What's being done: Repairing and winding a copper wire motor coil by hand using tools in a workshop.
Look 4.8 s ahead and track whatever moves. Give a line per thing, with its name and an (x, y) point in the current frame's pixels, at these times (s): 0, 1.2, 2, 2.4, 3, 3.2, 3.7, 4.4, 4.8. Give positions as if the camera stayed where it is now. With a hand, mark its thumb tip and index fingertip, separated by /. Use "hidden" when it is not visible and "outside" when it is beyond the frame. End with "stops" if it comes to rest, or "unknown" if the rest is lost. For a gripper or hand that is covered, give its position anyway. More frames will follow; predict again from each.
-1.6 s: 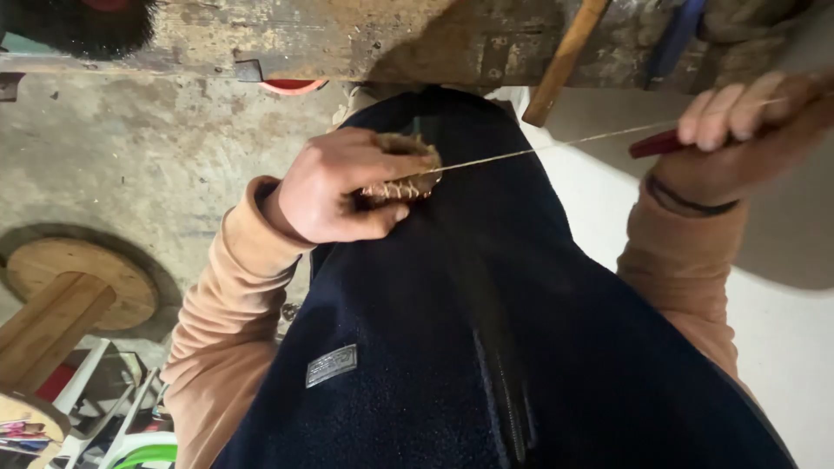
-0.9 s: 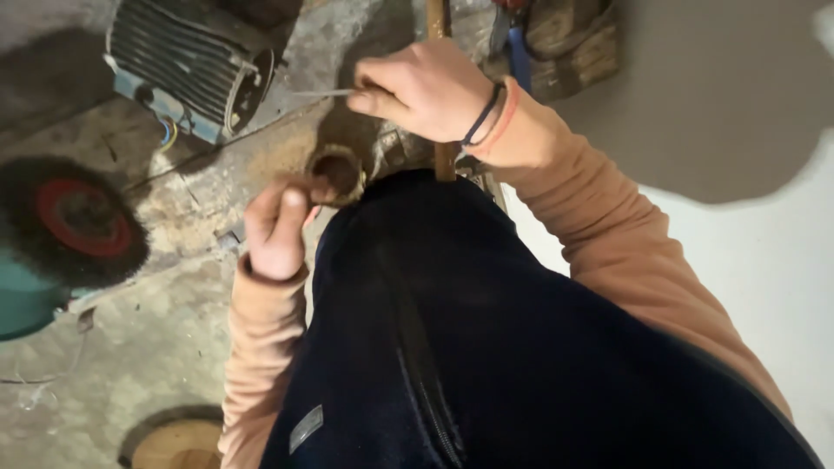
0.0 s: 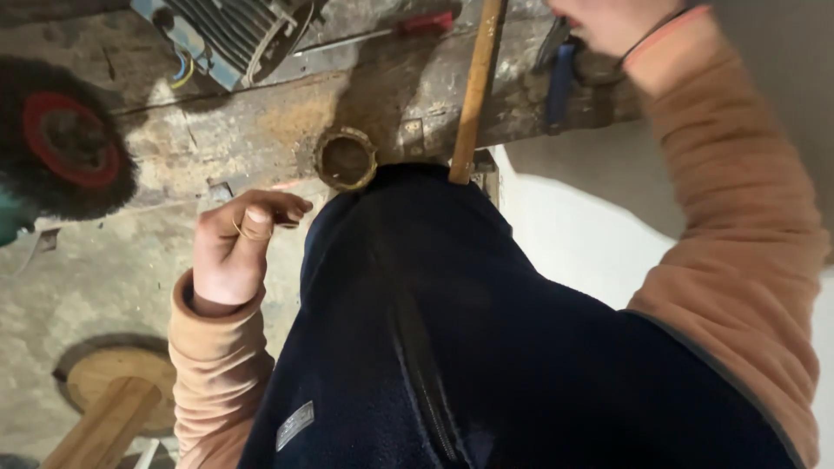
copper wire motor coil: (345, 159) (345, 159) (345, 159) (345, 159) (345, 159) (345, 159) (345, 159) (350, 158) (360, 214)
red-handled pliers: hidden (363, 219) (357, 210) (342, 198) (356, 182) (350, 192) (423, 76) (424, 90) (424, 90)
piece of beige binding string: (242, 231) (212, 229) (244, 245) (290, 248) hidden hidden hidden hidden hidden
left hand: (261, 207)/(296, 209) (223, 201)/(277, 204) (261, 222)/(306, 225) (295, 226)/(323, 226) (322, 216)/(327, 222) (276, 161)/(276, 157) (212, 140)/(227, 130) (330, 191)/(330, 153) (364, 212)/(359, 192)

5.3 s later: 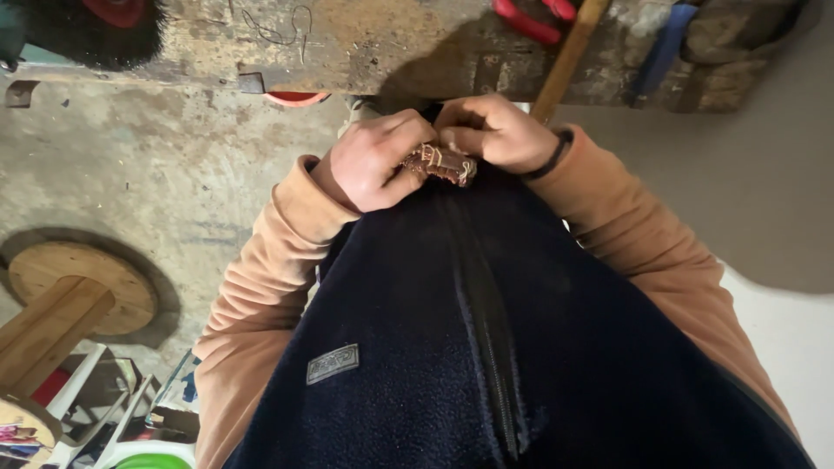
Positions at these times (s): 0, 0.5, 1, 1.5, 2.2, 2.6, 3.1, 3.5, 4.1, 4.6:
copper wire motor coil: (439, 162) (428, 152) (401, 123) (400, 118) (437, 151) (437, 152) (436, 152) (426, 144) (413, 140) (417, 144)
left hand: (424, 171)/(426, 147) (422, 164)/(419, 155) (402, 129)/(404, 109) (404, 117)/(414, 106) (452, 166)/(422, 140) (442, 169)/(434, 147) (446, 176)/(438, 132) (434, 157)/(456, 120) (422, 172)/(439, 161) (424, 179)/(431, 163)
right hand: (444, 141)/(436, 140) (431, 148)/(421, 146) (414, 149)/(419, 135) (411, 129)/(413, 124) (481, 106)/(484, 111) (448, 113)/(449, 108) (471, 127)/(480, 118) (455, 166)/(459, 150) (455, 164)/(460, 141) (453, 172)/(456, 161)

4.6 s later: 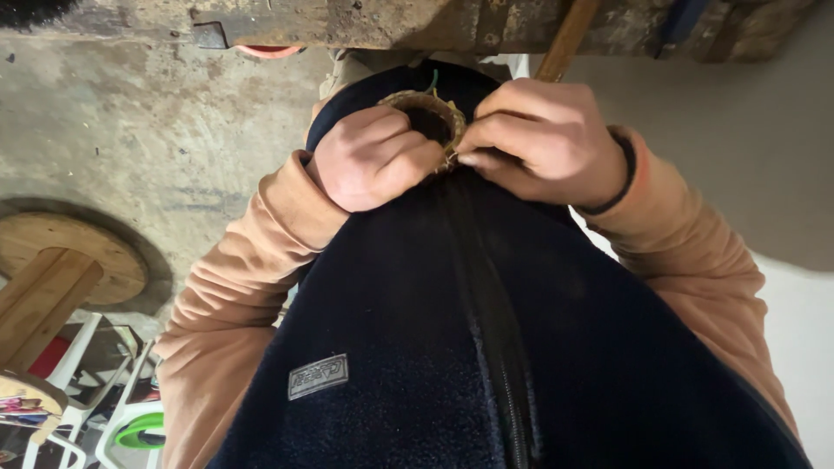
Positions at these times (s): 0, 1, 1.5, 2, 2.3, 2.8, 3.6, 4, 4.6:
copper wire motor coil: (422, 126) (406, 104) (399, 96) (406, 95) (403, 96) (426, 120) (412, 100) stops
left hand: (428, 165)/(437, 150) (426, 143)/(430, 126) (423, 144)/(435, 112) (428, 139)/(438, 114) (428, 143)/(441, 113) (428, 121)/(434, 93) (431, 127)/(437, 95) (429, 125)/(435, 104) (425, 124)/(432, 107)
right hand: (461, 159)/(466, 148) (448, 135)/(462, 123) (454, 127)/(462, 116) (457, 122)/(472, 114) (460, 117)/(469, 112) (438, 127)/(466, 113) (451, 118)/(459, 106) (461, 109)/(473, 103) (460, 111)/(473, 112)

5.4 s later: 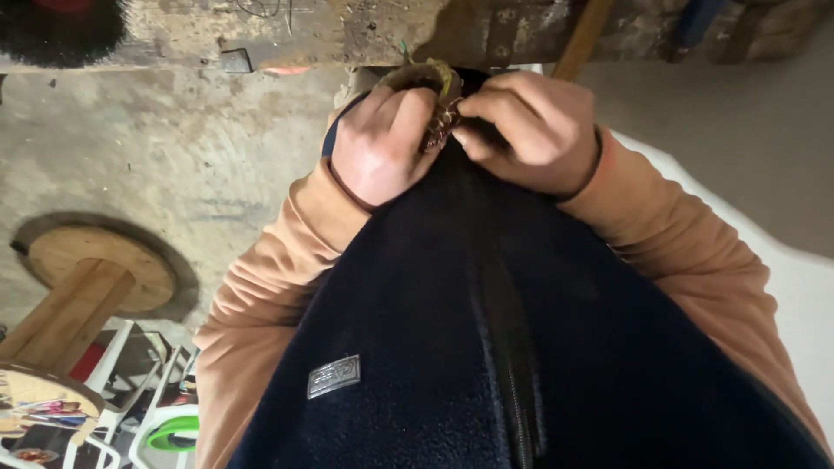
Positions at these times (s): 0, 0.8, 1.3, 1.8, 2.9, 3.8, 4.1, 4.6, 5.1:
copper wire motor coil: (425, 99) (422, 96) (430, 129) (428, 120) (435, 122) (419, 123) (451, 160) (449, 173) (457, 169)
left hand: (440, 123)/(431, 94) (450, 127)/(448, 93) (451, 156)/(445, 95) (450, 143)/(432, 86) (450, 141)/(431, 99) (407, 99)/(396, 66) (454, 173)/(452, 127) (428, 160)/(452, 135) (432, 142)/(459, 110)
right hand: (458, 127)/(468, 109) (458, 116)/(478, 112) (464, 149)/(463, 135) (444, 122)/(448, 112) (463, 197)/(495, 182) (466, 201)/(486, 178) (504, 69)/(486, 54) (450, 158)/(436, 129) (457, 147)/(458, 139)

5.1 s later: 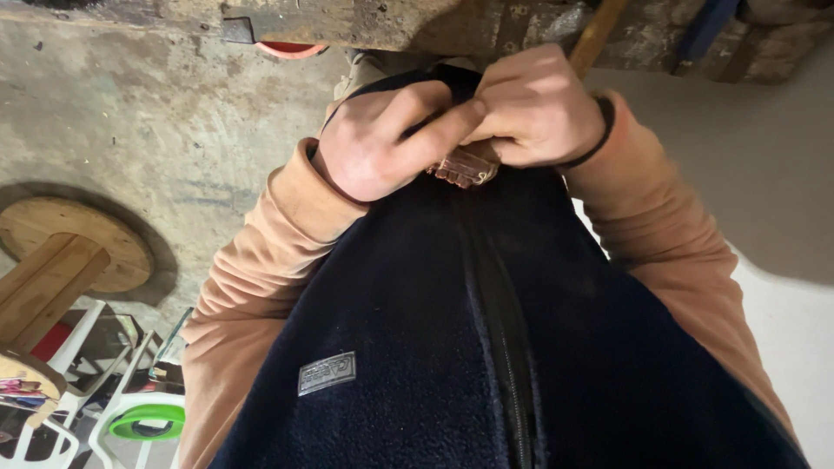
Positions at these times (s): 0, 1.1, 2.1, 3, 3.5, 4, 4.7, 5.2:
copper wire motor coil: (463, 162) (432, 106) (449, 145) (451, 153) (446, 150) (443, 150) (434, 144) (423, 140)
red-handled screwdriver: hidden hidden hidden hidden hidden hidden (590, 159) (578, 172)
left hand: (440, 131)/(475, 100) (457, 135)/(423, 90) (458, 179)/(447, 126) (453, 197)/(435, 141) (451, 205)/(437, 175) (438, 201)/(437, 168) (440, 191)/(437, 161) (437, 191)/(435, 167)
right hand: (463, 139)/(466, 131) (545, 232)/(533, 237) (546, 95)/(562, 86) (524, 84)/(530, 79) unknown

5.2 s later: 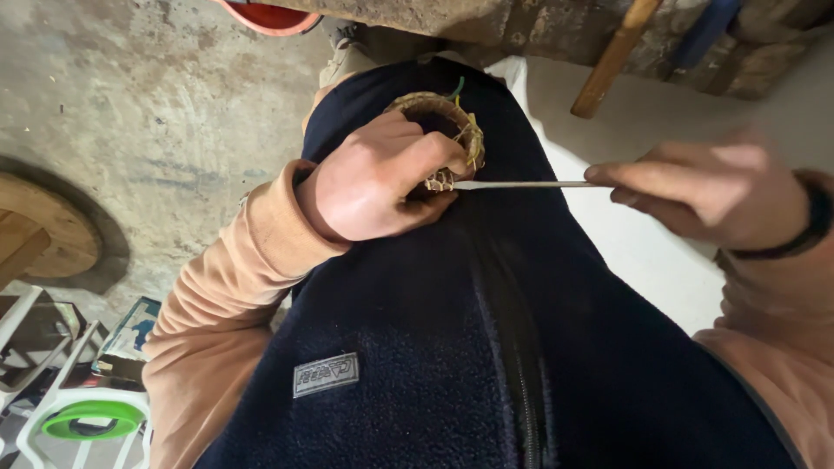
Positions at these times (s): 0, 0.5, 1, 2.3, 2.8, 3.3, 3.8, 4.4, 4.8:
copper wire motor coil: (439, 141) (445, 146) (460, 161) (422, 164) (398, 139) (409, 132) (431, 142) (422, 145) (429, 155)
red-handled screwdriver: (580, 184) (541, 182) (518, 192) (475, 138) (453, 98) (473, 156) (484, 123) (500, 69) (514, 22)
left hand: (447, 193)/(452, 170) (450, 200)/(461, 168) (452, 202)/(481, 142) (414, 164)/(424, 157) (416, 167)/(412, 167) (419, 162)/(425, 154) (428, 158)/(427, 138) (416, 148)/(415, 144) (412, 134)/(425, 97)
right hand: (621, 210)/(600, 172) (562, 196)/(551, 174) (524, 192)/(536, 191) (451, 190)/(445, 149) (426, 123)/(452, 75) (440, 169)/(434, 160) (478, 27)/(488, 47) (454, 10)/(474, 18) (462, 43)/(466, 40)

